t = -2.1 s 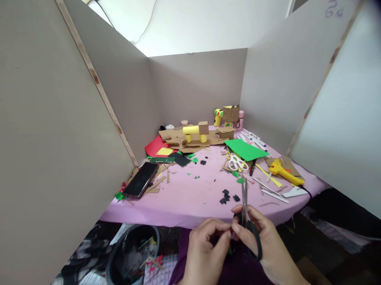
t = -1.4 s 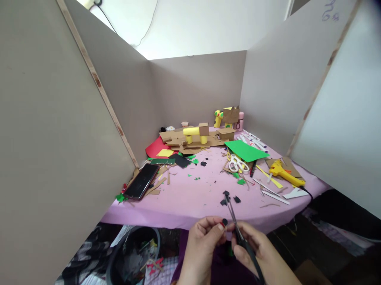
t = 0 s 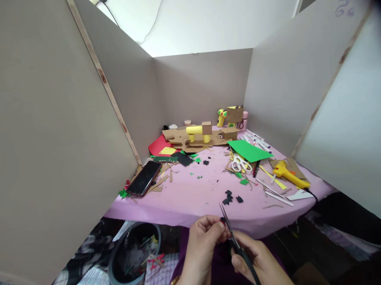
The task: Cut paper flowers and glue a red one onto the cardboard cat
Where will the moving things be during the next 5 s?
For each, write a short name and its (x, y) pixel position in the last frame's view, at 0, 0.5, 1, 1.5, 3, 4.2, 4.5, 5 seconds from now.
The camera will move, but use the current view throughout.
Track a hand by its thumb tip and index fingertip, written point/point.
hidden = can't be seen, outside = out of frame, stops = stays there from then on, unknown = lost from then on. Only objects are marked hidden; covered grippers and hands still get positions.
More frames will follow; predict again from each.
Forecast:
black-handled scissors: (234, 240) (235, 243) (236, 243) (239, 247) (240, 242) (235, 194) stops
small folded black paper flower: (223, 220) (222, 221) (222, 222) (223, 226) (225, 230) (224, 211) (224, 218) (225, 222)
left hand: (226, 223)/(223, 227) (225, 224)/(222, 226) (226, 223)/(222, 226) (226, 225)/(223, 234) (229, 231)/(228, 234) (227, 212)/(225, 216) (226, 222)/(227, 221) (226, 227)/(228, 220)
right hand: (229, 257)/(218, 242) (230, 261)/(217, 238) (231, 262)/(218, 236) (231, 267)/(221, 238) (238, 261)/(230, 236) (227, 208)/(232, 221) (225, 216)/(230, 226) (225, 221)/(227, 229)

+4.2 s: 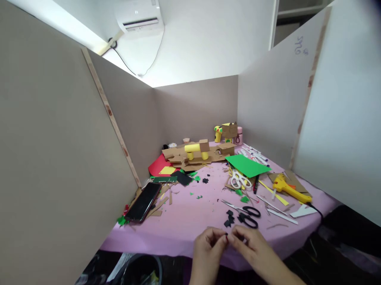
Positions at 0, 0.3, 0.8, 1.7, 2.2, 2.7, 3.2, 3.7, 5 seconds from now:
small folded black paper flower: (227, 235) (227, 244) (228, 249) (224, 229) (215, 184) (210, 177) (208, 174) (212, 175) (212, 175)
black paper sheet: (185, 179) (185, 179) (185, 179) (185, 179) (186, 179) (179, 172) stops
tiny black paper petal: hidden hidden hidden hidden hidden hidden (195, 176) hidden (203, 171)
left hand: (229, 236)/(227, 241) (229, 249)/(231, 247) (230, 254)/(233, 246) (221, 232)/(225, 224) (183, 186)/(184, 176) (178, 180)/(182, 179) (192, 177)/(196, 176) (197, 180)/(199, 183) (204, 177)/(207, 178)
right hand: (229, 232)/(236, 247) (227, 241)/(234, 253) (227, 248)/(231, 257) (225, 226)/(228, 234) (216, 185)/(218, 188) (211, 177)/(212, 180) (209, 175)/(211, 178) (213, 175)/(214, 179) (213, 176)/(213, 180)

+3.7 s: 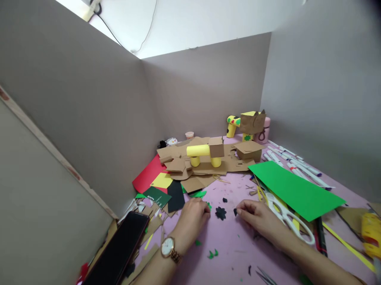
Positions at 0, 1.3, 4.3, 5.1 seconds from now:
left hand: (206, 213)/(211, 218) (218, 209)/(224, 210) (199, 212)/(202, 202) (206, 208)/(209, 205)

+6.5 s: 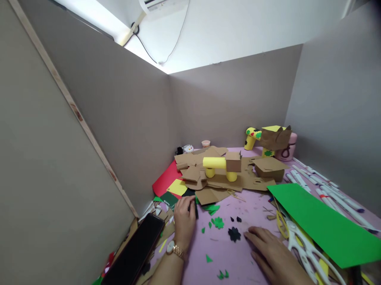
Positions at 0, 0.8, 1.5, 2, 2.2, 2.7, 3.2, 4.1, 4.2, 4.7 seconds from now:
left hand: (193, 202)/(197, 199) (192, 204)/(195, 200) (197, 215)/(201, 213) (196, 214)/(199, 211) (196, 215)/(199, 212) (197, 215)/(201, 213) (197, 216)/(200, 212) (216, 221)/(221, 222) (225, 225)/(230, 226) (246, 231)/(251, 234)
right hand: (255, 251)/(242, 236) (256, 250)/(242, 234) (256, 251)/(241, 230) (254, 249)/(241, 231) (254, 246)/(242, 234) (256, 238)/(245, 231) (256, 244)/(244, 232) (256, 237)/(247, 229) (255, 235)/(246, 228) (254, 234)/(246, 232)

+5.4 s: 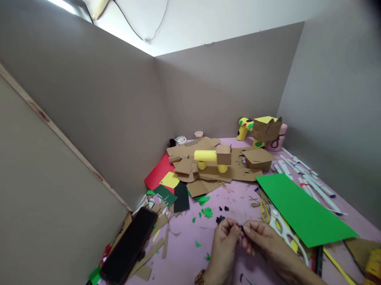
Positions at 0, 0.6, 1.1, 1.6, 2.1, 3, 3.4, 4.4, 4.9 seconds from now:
left hand: (241, 224)/(241, 231) (240, 226)/(238, 230) (240, 225)/(237, 226) (239, 223)/(237, 224) (236, 223)/(238, 223) (237, 225)/(237, 223) (240, 228)/(237, 220) (238, 224)/(242, 226) (243, 229)/(245, 228)

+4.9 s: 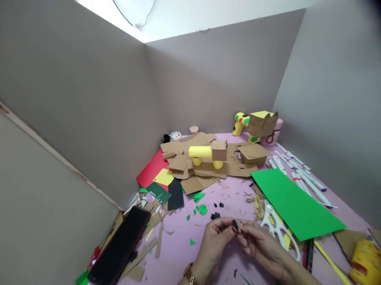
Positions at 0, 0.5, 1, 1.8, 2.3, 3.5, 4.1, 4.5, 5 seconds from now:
left hand: (238, 228)/(239, 227) (237, 228)/(234, 220) (235, 227)/(233, 227) (236, 227)/(234, 222) (235, 226)/(233, 221) (237, 227)/(237, 220) (235, 224)/(237, 222) (230, 222)/(230, 224) (231, 227)/(231, 225)
right hand: (235, 225)/(239, 234) (234, 223)/(237, 233) (234, 225)/(237, 235) (235, 226)/(236, 232) (235, 224)/(234, 228) (234, 224)/(233, 228) (233, 225)/(234, 227) (232, 227)/(232, 227) (233, 226)/(236, 231)

